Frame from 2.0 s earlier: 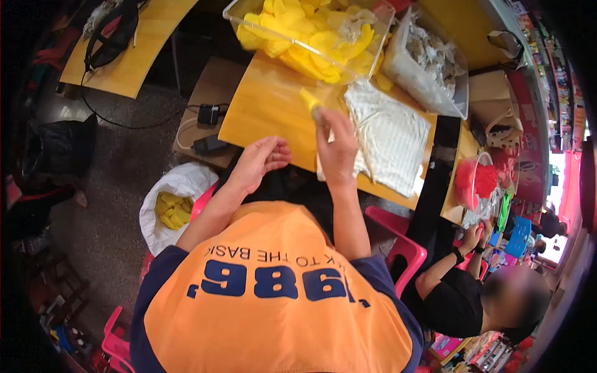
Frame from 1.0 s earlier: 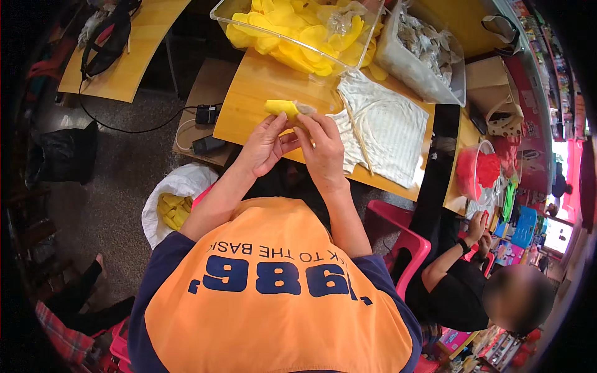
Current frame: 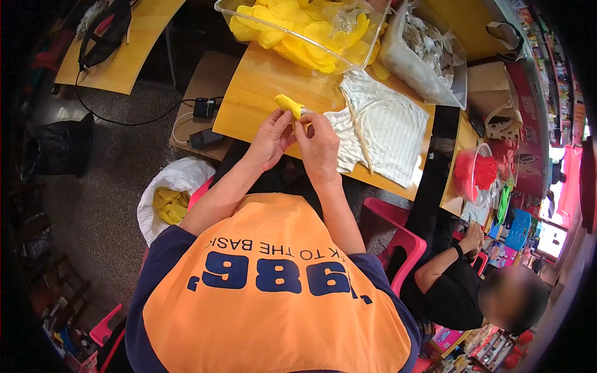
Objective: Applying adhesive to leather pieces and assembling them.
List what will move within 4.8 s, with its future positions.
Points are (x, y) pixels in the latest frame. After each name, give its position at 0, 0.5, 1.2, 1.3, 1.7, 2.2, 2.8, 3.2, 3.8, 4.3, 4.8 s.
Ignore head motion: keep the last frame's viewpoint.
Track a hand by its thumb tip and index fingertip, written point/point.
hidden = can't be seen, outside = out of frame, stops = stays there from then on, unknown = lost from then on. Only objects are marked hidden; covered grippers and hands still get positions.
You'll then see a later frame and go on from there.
stuffed yellow fabric piece: (291, 107) (297, 108) (296, 108) (297, 108) (297, 109) (299, 111) (299, 114) (296, 113) (297, 114) (297, 113) (301, 117)
left hand: (286, 111)/(295, 107) (291, 113)/(300, 110) (290, 112)/(300, 109) (290, 112)/(301, 110) (291, 112)/(301, 110) (291, 114)/(304, 111) (291, 115)/(302, 112) (289, 115)/(301, 111) (289, 114)/(301, 111) (281, 108)/(298, 106) (248, 113)/(257, 109)
right hand: (298, 123)/(304, 119) (300, 122)/(306, 117) (303, 126)/(309, 122) (302, 126)/(308, 122) (305, 123)/(313, 117) (304, 127)/(313, 125) (311, 124)/(310, 124) (307, 124)/(310, 122) (304, 127)/(310, 125) (300, 129)/(312, 118) (316, 129)/(319, 119)

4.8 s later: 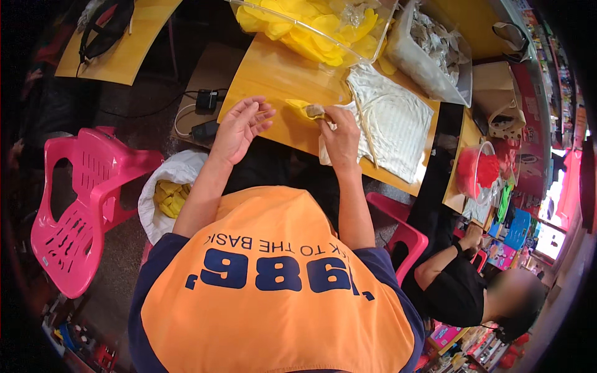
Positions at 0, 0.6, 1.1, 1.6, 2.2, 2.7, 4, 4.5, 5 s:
stuffed yellow fabric piece: (306, 109) (295, 135) (295, 125) (296, 119) (292, 120) (293, 125) (283, 114) (279, 117) (336, 84)
left hand: (252, 104)/(262, 101) (299, 111)/(312, 128) (294, 108)/(312, 118) (294, 110)/(309, 112) (289, 111)/(299, 110) (299, 111)/(305, 122) (285, 118)/(286, 108) (281, 121)/(282, 110) (281, 130)/(283, 120)
right hand: (321, 122)/(325, 112) (317, 142)/(310, 128) (307, 134)/(310, 125) (303, 126)/(302, 125) (301, 128)/(304, 131) (319, 125)/(323, 116) (299, 133)/(303, 120) (294, 135)/(301, 121) (339, 101)/(340, 96)

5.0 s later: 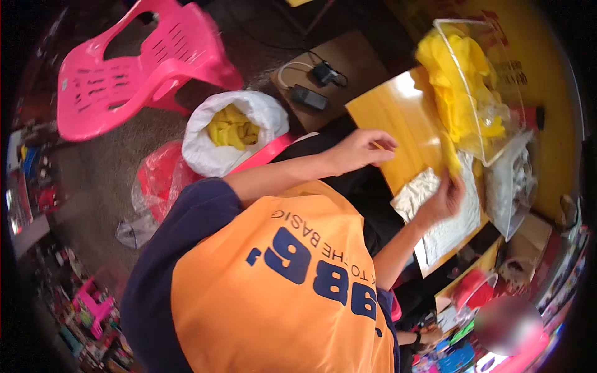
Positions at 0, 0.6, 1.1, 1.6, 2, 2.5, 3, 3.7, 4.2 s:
stuffed yellow fabric piece: (451, 157) (355, 133) (226, 136) hidden hidden hidden hidden hidden hidden
left hand: (391, 156)/(395, 148) (357, 137)/(349, 136) (223, 128)/(223, 125) (238, 128)/(237, 134) (413, 80)/(404, 74) (425, 56)/(432, 53) (458, 47)/(457, 40) (425, 136)/(424, 132) (425, 136)/(425, 132)
right hand: (443, 170)/(447, 167) (401, 156)/(408, 147) (385, 180)/(385, 174) (384, 177)/(385, 172) (356, 188)/(354, 181) (363, 188)/(362, 181) (398, 222)/(400, 210) (508, 167)/(533, 163) (514, 172)/(523, 165)

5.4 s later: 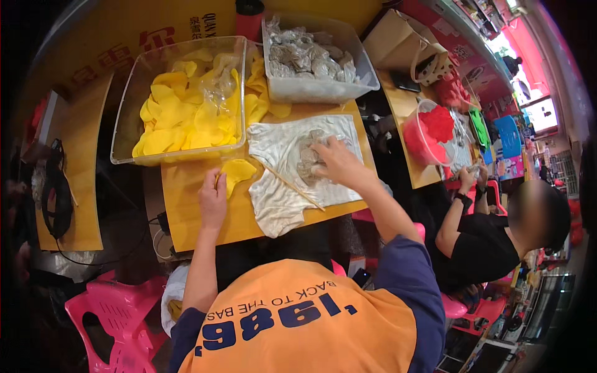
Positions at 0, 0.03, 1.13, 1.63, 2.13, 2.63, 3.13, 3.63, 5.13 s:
flat yellow fabric piece: (237, 173) (237, 173) (237, 176) (236, 170) (232, 207) (247, 247) (243, 234) (228, 227) (220, 229)
bunch of grey filling packets: hidden hidden (278, 41) (325, 115) hidden hidden hidden hidden hidden
left hand: (222, 173)/(219, 170) (221, 175)/(219, 172) (224, 181)/(221, 178) (220, 173)/(217, 170) (214, 209)/(214, 206) (228, 243)/(231, 237) (233, 238)/(232, 239) (218, 236)/(223, 240) (228, 233)/(222, 222)
right hand: (318, 173)/(315, 148) (317, 166)/(315, 141) (284, 46)/(278, 33) (328, 115)/(327, 98) (254, 201)/(256, 185) (246, 236)/(241, 228) (251, 224)/(253, 217) (227, 253)/(236, 242) (231, 245)/(232, 241)

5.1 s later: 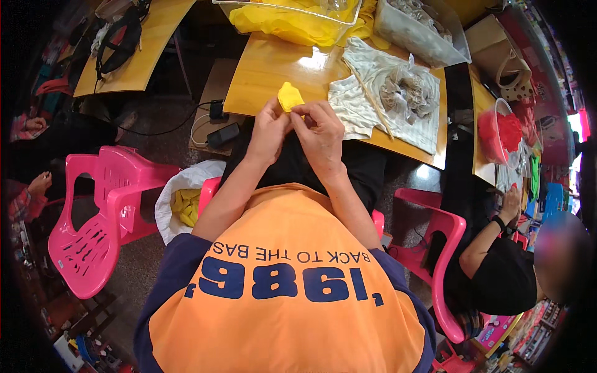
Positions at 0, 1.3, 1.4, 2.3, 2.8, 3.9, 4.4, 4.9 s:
flat yellow fabric piece: (290, 97) (272, 111) (276, 111) (282, 108) (295, 115) (304, 119) (297, 106) (297, 100)
left hand: (294, 109)/(293, 96) (277, 102)/(281, 92) (281, 102)/(284, 93) (281, 109)/(281, 98) (289, 119)/(287, 112) (300, 119)/(309, 116) (296, 111)/(297, 107) (276, 99)/(271, 92)
right hand: (295, 114)/(298, 110) (281, 116)/(280, 113) (281, 116)/(280, 113) (292, 112)/(293, 111) (303, 108)/(304, 107) (301, 108)/(298, 103) (312, 104)/(311, 105) (317, 103)/(312, 105)

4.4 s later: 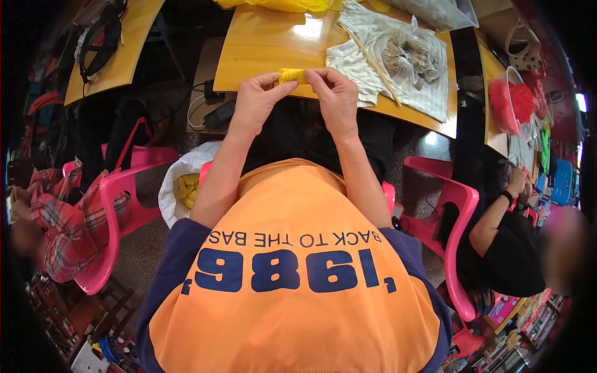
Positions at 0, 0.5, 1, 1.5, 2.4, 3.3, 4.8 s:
flat yellow fabric piece: (292, 76) (291, 70) (294, 78) (276, 68) (263, 76) (261, 84) (299, 85)
left hand: (292, 82)/(293, 78) (268, 72)/(261, 64) (291, 81)/(287, 77) (274, 70)/(274, 63) (275, 74)/(278, 63) (267, 76)/(275, 66) (303, 92)/(310, 99)
right hand: (309, 73)/(307, 74) (314, 71)/(308, 74) (316, 73)/(309, 78) (292, 85)/(293, 86) (278, 93)/(280, 82) (274, 101)/(277, 91) (302, 79)/(298, 78)

